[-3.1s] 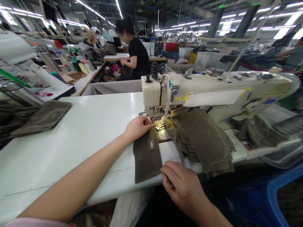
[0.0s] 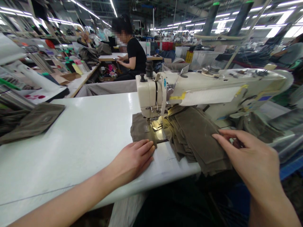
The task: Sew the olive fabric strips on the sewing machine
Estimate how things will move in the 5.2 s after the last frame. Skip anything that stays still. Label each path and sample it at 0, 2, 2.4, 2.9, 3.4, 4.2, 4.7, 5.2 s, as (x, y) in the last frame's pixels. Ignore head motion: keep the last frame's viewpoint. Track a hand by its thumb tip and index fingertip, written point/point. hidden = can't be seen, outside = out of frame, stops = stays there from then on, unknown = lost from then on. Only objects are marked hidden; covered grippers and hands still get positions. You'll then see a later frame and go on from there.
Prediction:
olive fabric piece with label: (143, 131) (138, 116) (136, 114) (82, 125) stops
olive fabric piece with label: (201, 134) (234, 147) (200, 177) (162, 179) (159, 192) (141, 171) (146, 160) (145, 156)
small metal thread snips: (236, 143) (295, 160) (280, 191) (206, 169) (201, 159) (182, 187) (174, 188) hidden
left hand: (153, 157)/(157, 148) (149, 132)/(151, 129) (146, 132)/(148, 125) (126, 192)/(138, 142) (153, 181)/(159, 179) (137, 136)/(139, 136) (150, 129)/(145, 132) (148, 125)/(144, 129)
right hand: (217, 133)/(219, 135) (242, 145)/(254, 131) (231, 169)/(222, 160) (181, 160)/(184, 173) (180, 155)/(179, 155) (165, 188)/(167, 196) (166, 182)/(160, 182) (169, 178)/(159, 176)

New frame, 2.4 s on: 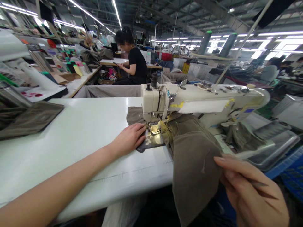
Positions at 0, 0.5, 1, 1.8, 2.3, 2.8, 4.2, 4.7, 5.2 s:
olive fabric piece with label: (136, 119) (82, 126) stops
olive fabric piece with label: (195, 173) (163, 174) (160, 185) (141, 172) (145, 162) (143, 159) (144, 158) (144, 149) (143, 145)
small metal thread snips: (257, 185) (200, 168) (196, 160) (178, 189) (171, 189) hidden hidden (163, 192) (161, 185)
left hand: (145, 136)/(147, 130) (129, 188)/(139, 144) (154, 179)/(159, 179) (138, 138)/(139, 139) (149, 133)/(144, 135) (147, 129)/(143, 133) (149, 146)/(152, 141) (151, 180)/(157, 171) (150, 177)/(156, 168)
right hand: (221, 169)/(214, 161) (179, 160)/(182, 172) (178, 156)/(177, 157) (162, 190)/(164, 198) (164, 184)/(158, 183) (166, 180)/(157, 179) (166, 182)/(155, 178) (167, 187)/(153, 174) (166, 181)/(152, 171)

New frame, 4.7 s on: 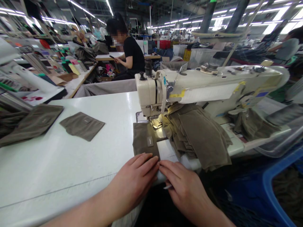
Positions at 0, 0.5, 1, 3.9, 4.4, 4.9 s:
olive fabric piece with label: (145, 144) (145, 141) (144, 134) (136, 113) (131, 113) hidden
olive fabric piece with label: (205, 134) (205, 134) (205, 134) hidden (199, 156) (189, 167)
small metal thread snips: (168, 186) (165, 179) hidden hidden hidden hidden
left hand: (155, 175)/(161, 166) (154, 172)/(159, 162) (153, 163)/(159, 155) (148, 129)/(151, 127) (143, 129)/(146, 123) unknown
right hand: (171, 180)/(157, 168) (171, 175)/(156, 166) (200, 146)/(204, 138) unknown

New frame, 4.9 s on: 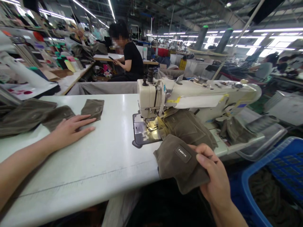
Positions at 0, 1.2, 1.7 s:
olive fabric piece with label: (181, 163) (142, 159) (141, 155)
right hand: (196, 154)/(196, 160) (159, 177)/(155, 174) (162, 171)/(154, 171)

